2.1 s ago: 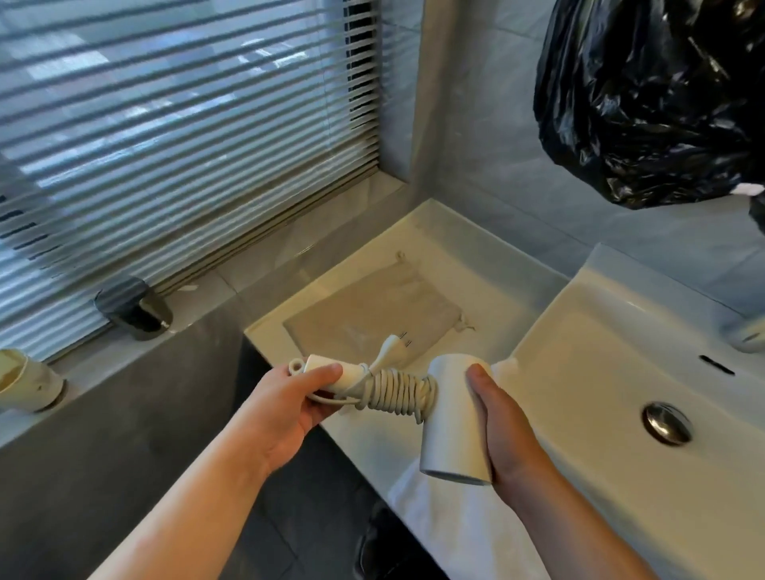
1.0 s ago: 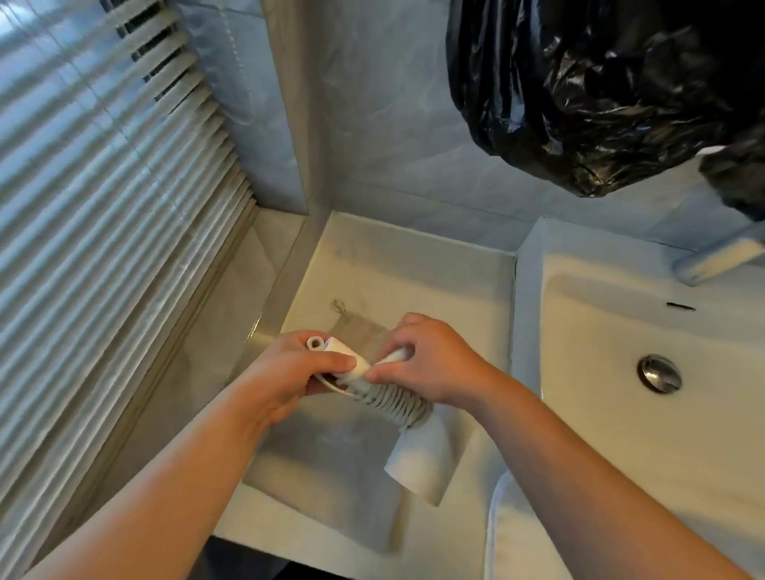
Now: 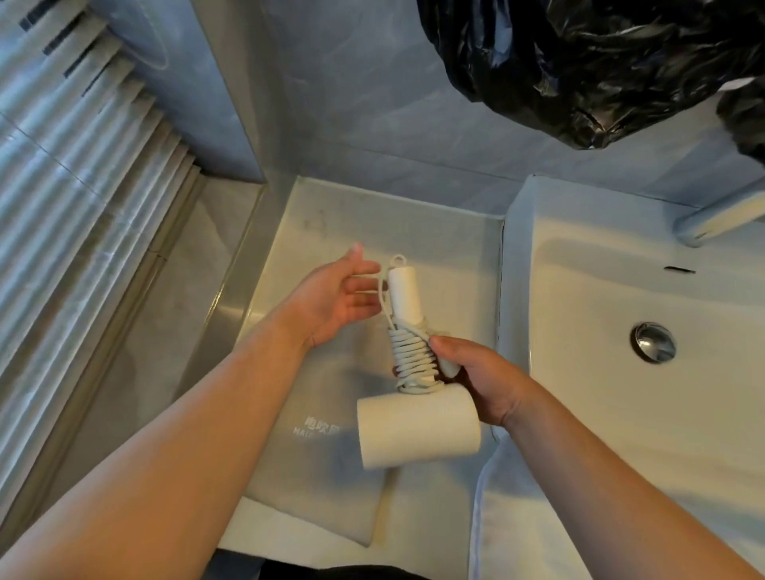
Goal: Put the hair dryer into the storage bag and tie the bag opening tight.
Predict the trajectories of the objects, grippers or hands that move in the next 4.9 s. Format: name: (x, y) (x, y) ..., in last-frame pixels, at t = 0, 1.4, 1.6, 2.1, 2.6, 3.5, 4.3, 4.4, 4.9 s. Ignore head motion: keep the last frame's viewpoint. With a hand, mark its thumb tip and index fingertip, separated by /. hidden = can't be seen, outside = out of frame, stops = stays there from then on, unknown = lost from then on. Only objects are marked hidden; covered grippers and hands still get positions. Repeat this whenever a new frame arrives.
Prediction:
white hair dryer with wrapped cord: (417, 397) (429, 436) (426, 445) (424, 489) (408, 519) (382, 413) (385, 411) (386, 410) (378, 410)
beige drawstring storage bag: (329, 431) (361, 317) (360, 310) (368, 304) (371, 312) (358, 313) (358, 310) (360, 312) (376, 325)
left hand: (362, 263)/(373, 285) (389, 291)/(410, 275) (394, 351)/(387, 320) (358, 390)/(352, 364) (357, 366)/(351, 383) (359, 431)/(337, 391) (382, 450)/(335, 382) (381, 443)/(343, 385) (356, 404)/(332, 385)
right hand: (423, 346)/(400, 353) (448, 390)/(428, 398) (448, 403)/(428, 407) (439, 439)/(420, 453) (408, 459)/(396, 476) (400, 377)/(387, 384) (434, 373)/(434, 341) (428, 376)/(425, 359) (381, 441)/(413, 395)

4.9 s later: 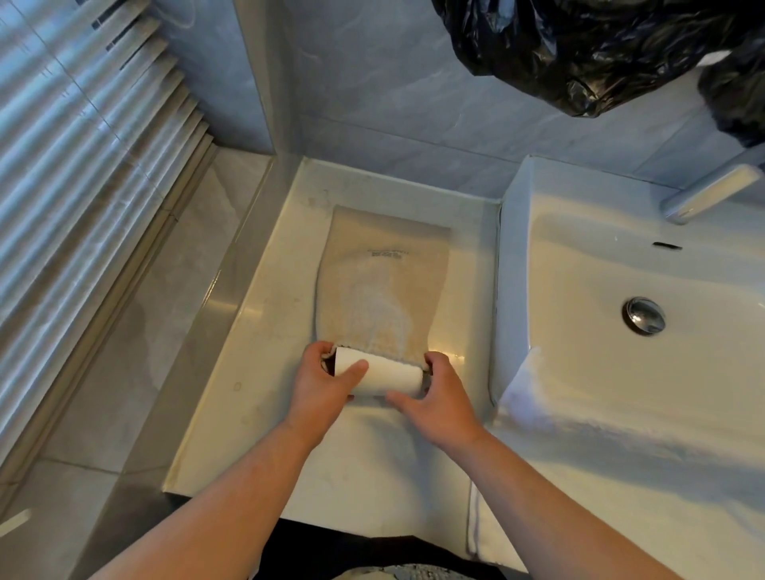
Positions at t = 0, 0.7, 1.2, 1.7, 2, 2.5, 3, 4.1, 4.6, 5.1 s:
white hair dryer with wrapped cord: (381, 368) (367, 369) (387, 352) (376, 345) (384, 349) hidden hidden hidden hidden hidden
beige drawstring storage bag: (381, 287) (381, 289) (385, 283) (375, 281) (371, 285) (362, 297) (364, 292) (367, 301) (366, 303) (364, 310)
left hand: (360, 363)/(337, 345) (325, 365)/(329, 338) (332, 351)/(335, 352) (320, 347)/(327, 348) (344, 350)/(334, 356) (318, 361)/(311, 360) (363, 329)/(357, 338) (293, 369)/(287, 389) (265, 380)/(264, 376) (314, 375)/(301, 398)
right hand: (385, 395)/(415, 356) (381, 381)/(419, 375) (398, 364)/(432, 356) (388, 350)/(422, 349) (384, 355)/(410, 340) (416, 373)/(421, 375) (391, 327)/(403, 350) (424, 379)/(429, 392) (445, 392)/(447, 390) (405, 378)/(415, 404)

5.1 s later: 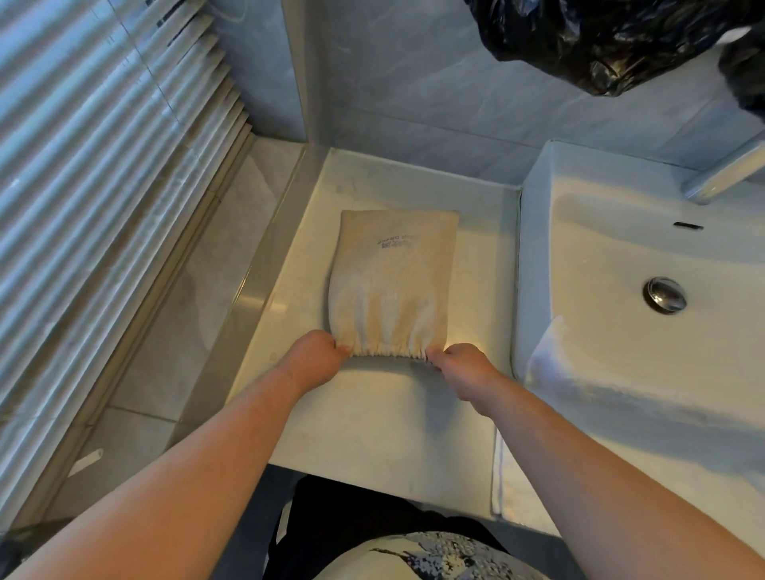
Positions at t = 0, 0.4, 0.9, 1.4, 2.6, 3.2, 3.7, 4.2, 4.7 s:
beige drawstring storage bag: (392, 285) (391, 277) (396, 279) (383, 282) (470, 319) outside outside outside outside
left hand: (345, 345)/(333, 365) (317, 335)/(299, 348) (360, 315)/(353, 285) (403, 321)/(381, 308) (417, 232)/(416, 250) (739, 366)/(734, 382) outside outside outside
right hand: (431, 348)/(440, 371) (447, 340)/(474, 358) (463, 362)/(476, 349) (417, 334)/(424, 351) (577, 337)/(558, 322) outside outside outside outside

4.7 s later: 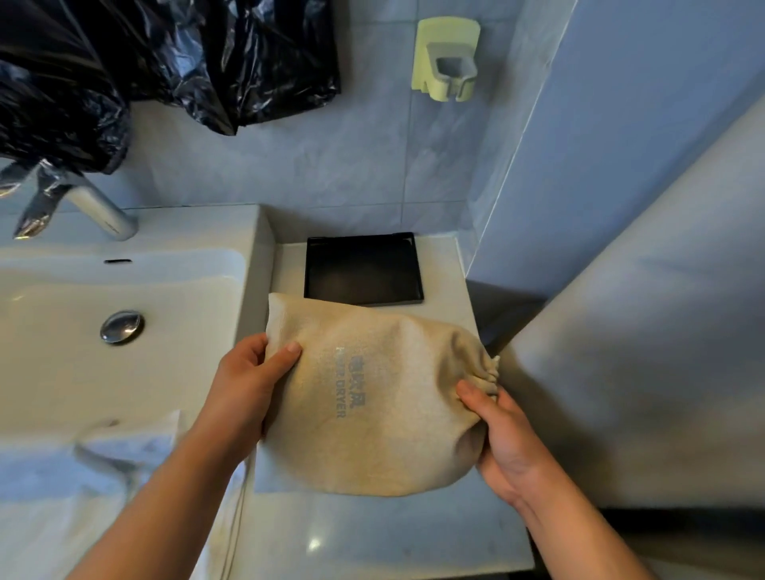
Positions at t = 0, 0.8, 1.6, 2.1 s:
beige drawstring storage bag: (373, 397) (378, 292) (364, 267) (360, 266)
left hand: (296, 340)/(300, 351) (321, 262)/(329, 266) (321, 247)/(313, 244) (341, 270)/(320, 244)
right hand: (452, 383)/(445, 368) (430, 275)/(431, 271) (401, 251)/(413, 244) (389, 254)/(399, 229)

